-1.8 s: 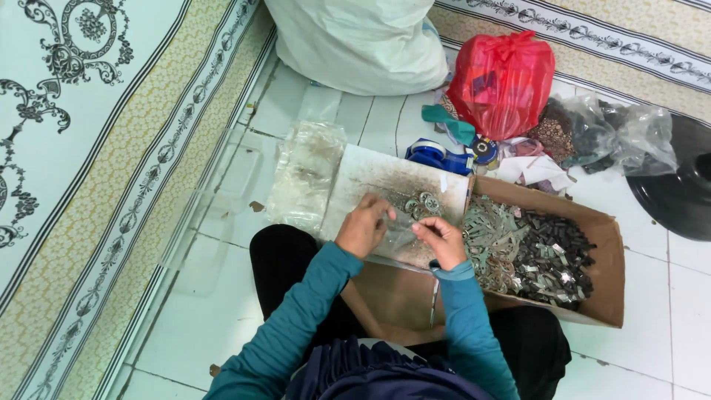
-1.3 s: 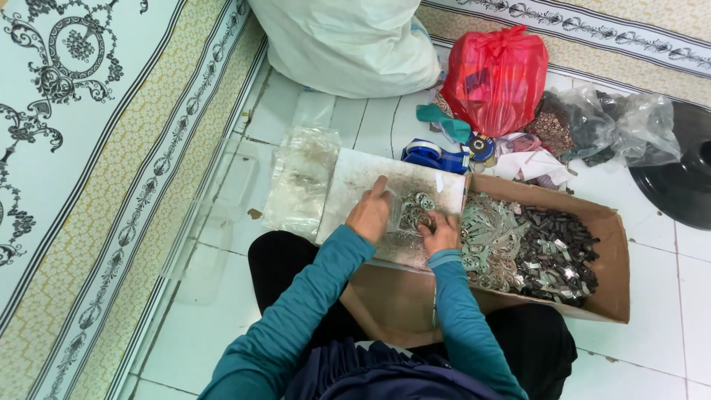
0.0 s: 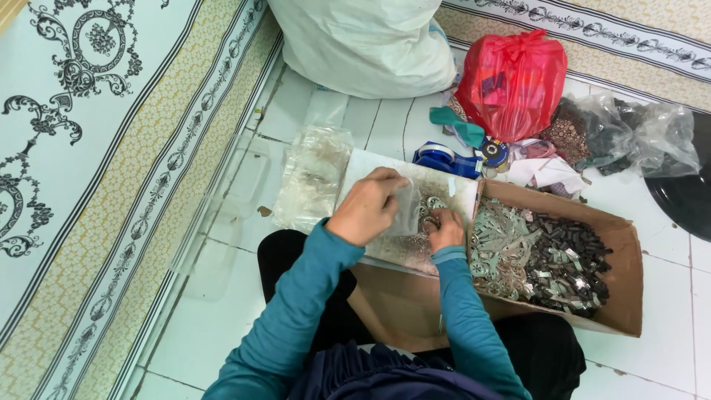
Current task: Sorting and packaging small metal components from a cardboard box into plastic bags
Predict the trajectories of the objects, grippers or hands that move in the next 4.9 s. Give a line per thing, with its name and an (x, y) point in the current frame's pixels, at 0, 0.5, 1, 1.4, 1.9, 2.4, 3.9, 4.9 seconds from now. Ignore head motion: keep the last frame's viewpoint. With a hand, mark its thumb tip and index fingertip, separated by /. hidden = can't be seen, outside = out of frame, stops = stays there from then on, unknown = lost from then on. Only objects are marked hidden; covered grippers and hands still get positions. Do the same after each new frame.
small clear plastic bag: (404, 209) (418, 225) (402, 213) (420, 222) (423, 215) (415, 215) (416, 213) (412, 207)
round metal ring piece: (430, 224) (425, 210) hidden hidden hidden hidden hidden hidden
left hand: (392, 196)/(406, 181) (412, 208)/(418, 197) (379, 206)/(401, 184) (413, 208)/(422, 192) (410, 200)/(419, 185) (392, 208)/(416, 186) (404, 207)/(411, 190) (394, 205)/(407, 182)
right hand: (427, 222)/(435, 213) (435, 212)/(437, 203) (442, 209)/(450, 200) (448, 210)/(454, 207) (454, 205)/(455, 196) (440, 225)/(449, 213) (445, 216)/(452, 212) (433, 219)/(443, 211)

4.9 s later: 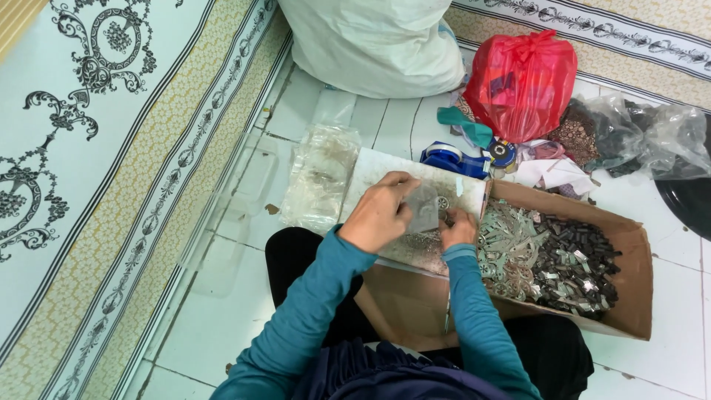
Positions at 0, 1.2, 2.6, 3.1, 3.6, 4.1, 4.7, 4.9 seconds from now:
small clear plastic bag: (421, 208) (425, 204) (429, 209) (419, 209) (439, 196) (418, 209) (425, 199) (435, 195)
left hand: (403, 205)/(416, 183) (408, 198)/(423, 173) (413, 201)/(426, 177) (413, 191)/(423, 173) (414, 200)/(429, 171) (406, 196)/(412, 177) (408, 194)/(419, 170) (411, 197)/(425, 168)
right hand: (440, 220)/(450, 212) (430, 226)/(445, 218) (425, 227)/(444, 218) (444, 193)/(453, 184) (429, 211)/(438, 203) (444, 211)/(450, 205) (450, 195)/(453, 190) (444, 206)/(451, 194)

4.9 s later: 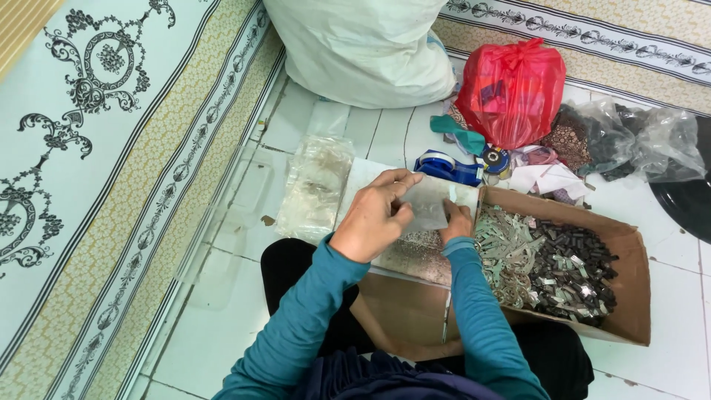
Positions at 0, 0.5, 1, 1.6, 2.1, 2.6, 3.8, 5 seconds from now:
small clear plastic bag: (427, 204) (416, 210) (423, 204) (421, 206) (417, 210) (415, 209) (418, 203) (444, 165)
round metal ring piece: hidden hidden hidden (431, 229) (421, 194) hidden hidden hidden
left hand: (403, 206)/(416, 177) (404, 198)/(412, 177) (408, 195)/(417, 173) (406, 197)/(416, 176) (411, 195)/(419, 175) (406, 196)/(414, 176) (409, 188)/(417, 164) (346, 198)/(349, 182)
right hand: (441, 214)/(448, 201) (448, 212)/(454, 207) (449, 192)/(449, 183) (431, 224)/(434, 224) (445, 188)/(448, 168) (433, 211)/(434, 203) (407, 208)/(409, 209) (440, 171)/(443, 167)

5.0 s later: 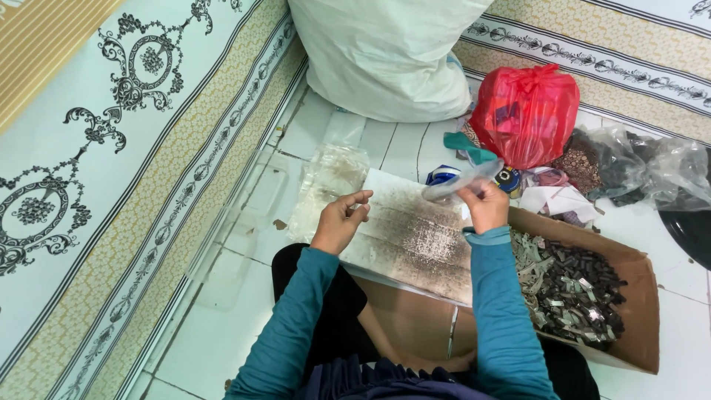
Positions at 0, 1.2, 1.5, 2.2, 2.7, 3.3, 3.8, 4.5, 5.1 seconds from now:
small clear plastic bag: (460, 181) (412, 270) (414, 270) (415, 289) (416, 284) (416, 280) (422, 278) (423, 268) (420, 269)
left hand: (365, 207)/(369, 193) (423, 265)/(434, 246) (429, 262)/(435, 243) (412, 265)/(414, 254) (408, 260)/(418, 251) (393, 277)/(414, 270) (404, 289)/(413, 286) (404, 285)/(406, 282) (403, 283)/(405, 280)
right hand: (456, 187)/(459, 183) (417, 306)/(414, 296) (419, 306)/(419, 306) (426, 269)/(428, 257) (431, 267)/(425, 257) (432, 271)/(429, 256) (441, 305)/(434, 288) (445, 319)/(440, 304) (412, 296)/(410, 295)

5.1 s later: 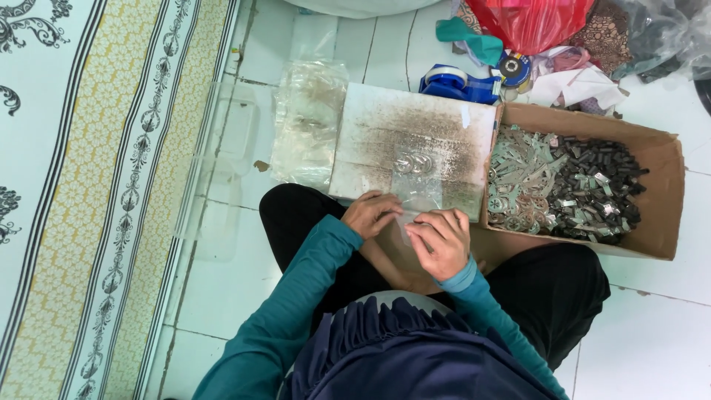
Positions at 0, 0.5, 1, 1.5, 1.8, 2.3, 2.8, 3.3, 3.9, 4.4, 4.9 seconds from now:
small clear plastic bag: (416, 198) (417, 207) (418, 186) (416, 183) (415, 181) (415, 179) (416, 175) (415, 173) stops
left hand: (399, 213)/(402, 210) (401, 220)/(402, 215) (395, 202)/(395, 184) (395, 211)/(412, 191) (396, 211)/(409, 193) (398, 187)/(398, 184) (413, 194)/(415, 186) (410, 187)/(411, 185) (406, 182)/(405, 182) (402, 174)/(401, 174) (402, 182)/(404, 176)
right hand: (409, 229)/(407, 229) (434, 236)/(427, 222) (434, 205)/(448, 182) (426, 207)/(429, 192) (413, 220)/(415, 199) (429, 194)/(432, 181) (427, 182)/(426, 178) (416, 201)/(424, 184) (425, 194)/(427, 187) (431, 182)/(436, 183) (428, 190)/(434, 180)

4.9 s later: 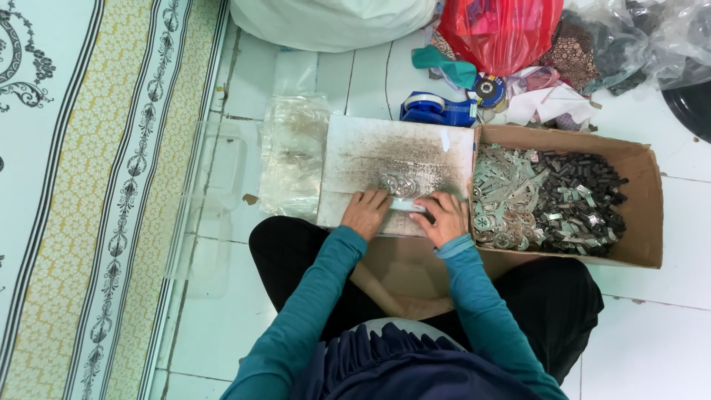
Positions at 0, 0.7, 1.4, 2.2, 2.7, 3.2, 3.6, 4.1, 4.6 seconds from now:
strip of clear tape: hidden hidden hidden hidden (470, 109) (477, 108) (490, 99) (420, 157) (398, 183)
left hand: (387, 207)/(389, 202) (392, 196)/(392, 191) (392, 198)/(401, 192) (391, 197)/(397, 191) (390, 197)/(397, 190) (391, 196)/(397, 191) (392, 197)/(398, 192) (393, 195)/(399, 191) (392, 199)/(394, 195)
right hand: (413, 214)/(417, 204) (422, 194)/(430, 193) (472, 130)/(474, 124) (464, 108)/(466, 111) (474, 106)/(470, 103) (482, 110)/(485, 99) (488, 104)/(496, 91) (427, 173)/(415, 150) (412, 188)/(394, 168)

